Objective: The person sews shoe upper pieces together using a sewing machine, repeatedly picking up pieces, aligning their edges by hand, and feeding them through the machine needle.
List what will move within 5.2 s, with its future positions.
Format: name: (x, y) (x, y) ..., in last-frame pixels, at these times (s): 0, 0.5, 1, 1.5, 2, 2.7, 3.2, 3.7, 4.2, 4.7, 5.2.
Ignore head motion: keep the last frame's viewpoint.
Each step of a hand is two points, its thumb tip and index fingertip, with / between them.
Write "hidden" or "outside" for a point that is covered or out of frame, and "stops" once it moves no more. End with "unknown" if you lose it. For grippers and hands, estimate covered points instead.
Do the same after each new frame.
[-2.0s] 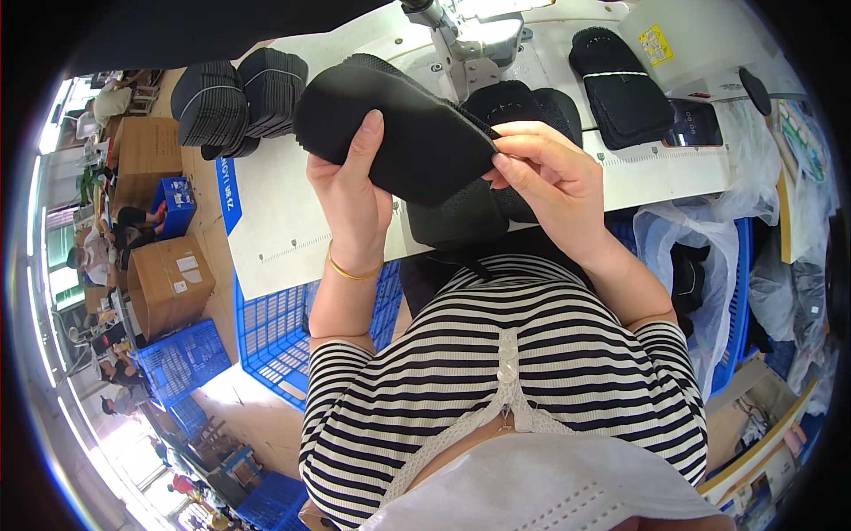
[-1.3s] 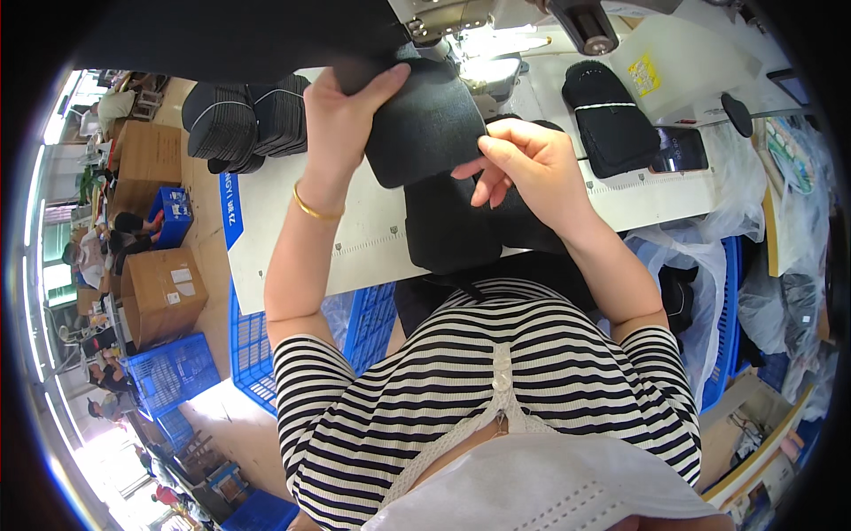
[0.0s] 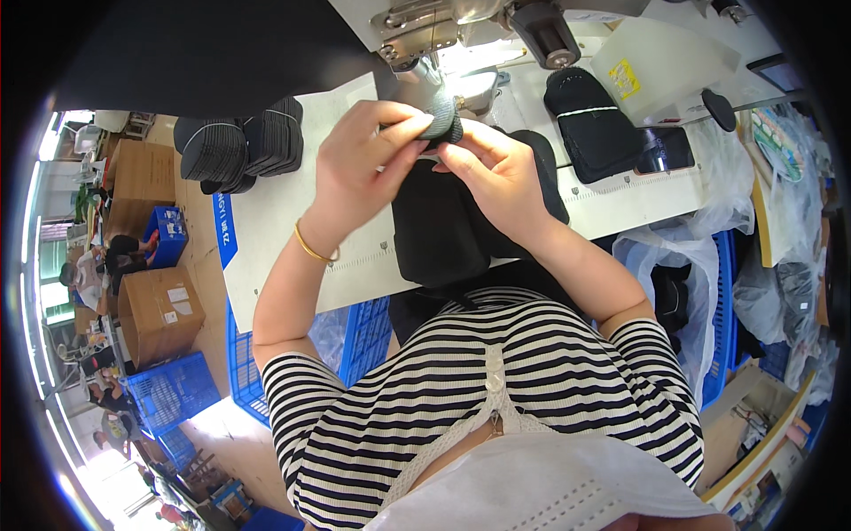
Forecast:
black layered shoe tongue piece: (423, 109) (405, 105) (390, 92) (377, 83) (382, 80) (406, 110) (417, 126) (397, 118) (406, 139) (416, 137) (384, 117)
left hand: (418, 147)/(430, 123) (419, 155)/(440, 129) (414, 153)/(429, 118) (414, 127)/(424, 97) (421, 125)/(424, 92) (391, 113)/(400, 95) (408, 133)/(423, 108) (422, 163)/(439, 129) (428, 190)/(448, 170) (438, 181)/(454, 169) (420, 155)/(439, 142)
right hand: (446, 148)/(429, 132) (442, 155)/(413, 140) (429, 147)/(402, 127) (423, 135)/(400, 111) (419, 139)/(400, 100) (426, 146)/(408, 113) (429, 146)/(408, 135) (453, 144)/(432, 143) (466, 175)/(458, 191) (469, 173)/(473, 190) (462, 151)/(460, 171)

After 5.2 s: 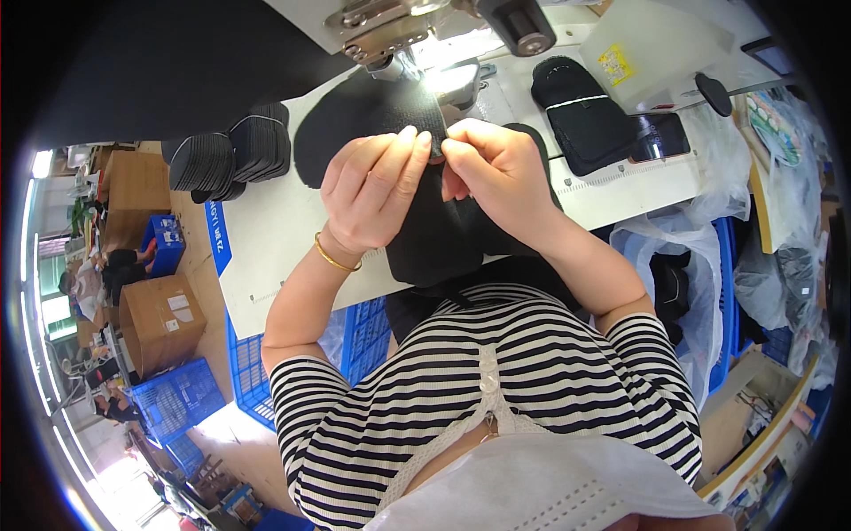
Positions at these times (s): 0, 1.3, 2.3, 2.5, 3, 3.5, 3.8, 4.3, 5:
black layered shoe tongue piece: (366, 117) (316, 126) (379, 114) (377, 117) (379, 122) (350, 95) (351, 93) (371, 120) (378, 209)
left hand: (406, 154)/(424, 139) (407, 132)/(409, 95) (380, 162)/(400, 125) (401, 167)/(422, 131) (418, 171)/(431, 136) (412, 120)/(418, 109) (413, 124)/(420, 109) (357, 146)/(353, 113) (328, 240)/(330, 214)
right hand: (447, 147)/(446, 168) (436, 135)/(430, 152) (413, 146)/(410, 160) (422, 150)/(424, 166) (437, 146)/(436, 155) (431, 126)/(418, 127) (432, 130)/(416, 123) (415, 148)/(402, 124) (459, 167)/(439, 161)

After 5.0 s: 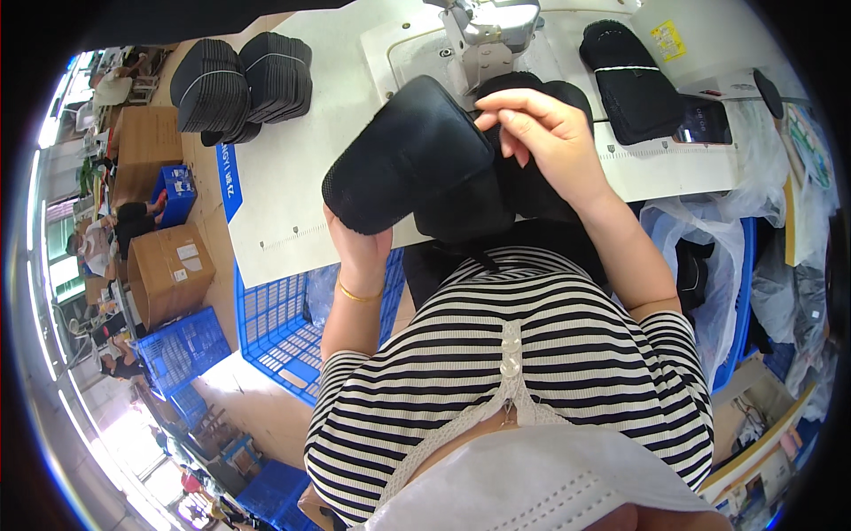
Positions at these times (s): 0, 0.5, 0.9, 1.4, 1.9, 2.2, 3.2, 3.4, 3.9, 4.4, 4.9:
black layered shoe tongue piece: (406, 154) (355, 17) hidden hidden hidden hidden hidden hidden hidden hidden hidden
smooth black shoe tongue piece: (463, 206) (463, 206) (461, 172) (473, 139) (417, 107) (413, 91) (418, 43) (442, 35) (454, 23) (438, 30) (428, 14)
black mesh shoe tongue piece with label: (521, 166) (521, 166) (529, 133) (531, 135) (428, 99) hidden hidden hidden hidden hidden hidden
left hand: (349, 184)/(352, 156) (331, 26)/(334, 3) (461, 170)/(416, 118) (448, 118)/(440, 82) (374, 92)/(360, 69) (385, 74)/(361, 49) (401, 5)/outside (427, 34)/(409, 9) (441, 80)/(454, 53) (444, 100)/(469, 61) (441, 89)/(461, 52)
right hand: (502, 114)/(481, 106) (523, 149)/(556, 95) (538, 140)/(561, 115) (520, 101)/(511, 89) (521, 146)/(515, 135) (511, 126)/(500, 113) (484, 68)/(473, 78) (488, 73)/(474, 78) (475, 82)/(450, 71) (465, 100)/(434, 86) (461, 94)/(426, 70)

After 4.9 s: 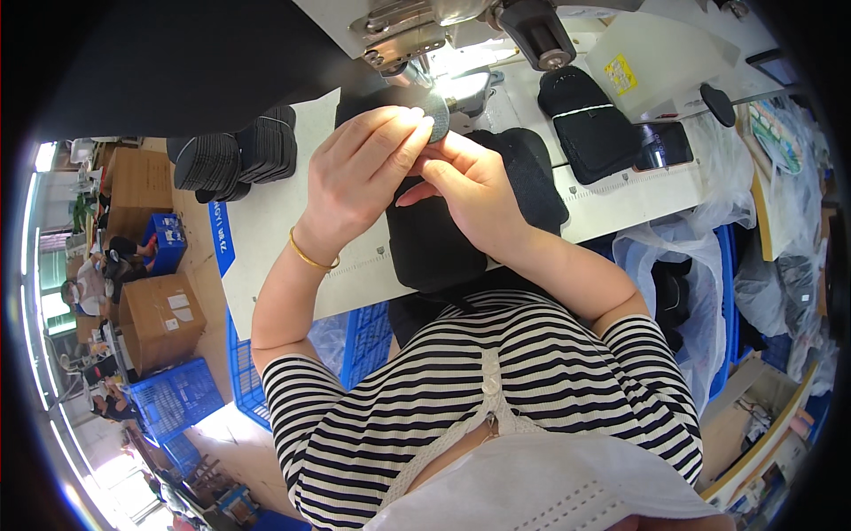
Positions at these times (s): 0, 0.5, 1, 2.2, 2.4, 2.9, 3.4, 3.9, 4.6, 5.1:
smooth black shoe tongue piece: (388, 101) (374, 86) (373, 88) (364, 119) (370, 119) (404, 147) (408, 141) (385, 128) (330, 108) (330, 123)
left hand: (407, 158)/(422, 125) (405, 136)/(415, 97) (409, 135)/(416, 97) (402, 161)/(432, 118) (413, 162)/(437, 118) (429, 196)/(447, 174) (439, 191)/(457, 172) (419, 168)/(432, 150) (409, 131)/(418, 98) (415, 135)/(420, 99)
right hand: (425, 162)/(393, 142) (412, 139)/(389, 116) (416, 147)/(390, 112) (426, 155)/(402, 159) (436, 156)/(410, 160) (460, 183)/(459, 196) (465, 177)/(476, 194) (457, 153)/(456, 178) (449, 136)/(440, 154) (446, 146)/(439, 162)

